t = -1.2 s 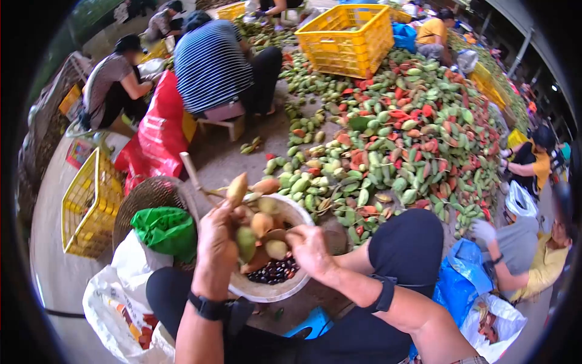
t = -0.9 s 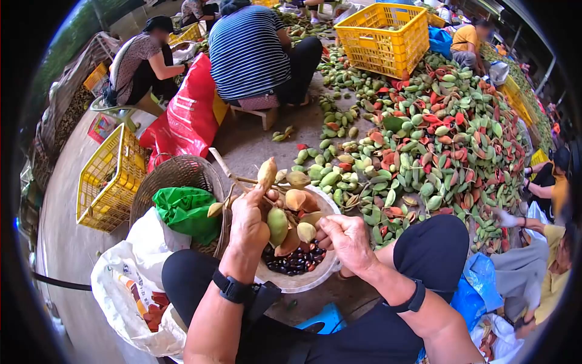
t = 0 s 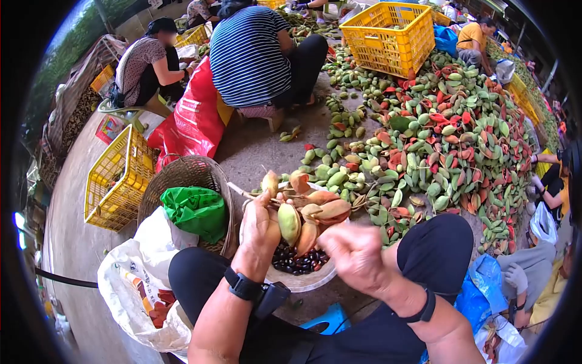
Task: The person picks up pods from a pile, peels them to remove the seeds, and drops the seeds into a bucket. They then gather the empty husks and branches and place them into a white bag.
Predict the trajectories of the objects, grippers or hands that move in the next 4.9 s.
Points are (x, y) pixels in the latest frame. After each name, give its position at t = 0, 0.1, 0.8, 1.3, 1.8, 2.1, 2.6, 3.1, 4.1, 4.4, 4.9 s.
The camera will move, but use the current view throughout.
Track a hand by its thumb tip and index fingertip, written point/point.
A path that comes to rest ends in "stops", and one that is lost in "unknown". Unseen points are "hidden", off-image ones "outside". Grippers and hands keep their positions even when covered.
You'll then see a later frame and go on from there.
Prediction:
branch with a cluster of pods: (296, 211) (297, 208) (315, 218) (336, 202) (314, 213) (309, 206) (301, 209) (298, 204) (301, 209) (293, 217) (310, 244)
left hand: (267, 190)/(276, 186) (267, 190)/(276, 185) (314, 202)/(317, 205) (316, 204)/(324, 205) (308, 218)/(315, 201) (318, 226)/(319, 199) (298, 203)/(307, 197) (302, 217)/(306, 199) (299, 196)/(308, 202) (296, 204)/(301, 206) (319, 239)/(321, 234)
right hand: (330, 233)/(329, 232) (308, 246)/(309, 246) (311, 235)/(322, 228) (320, 220)/(323, 224) (334, 202)/(330, 209) (327, 205)/(324, 205) (314, 211)/(319, 211) (307, 228)/(309, 220) (323, 211)/(314, 199) (322, 210)/(317, 192) (302, 224)/(295, 216)

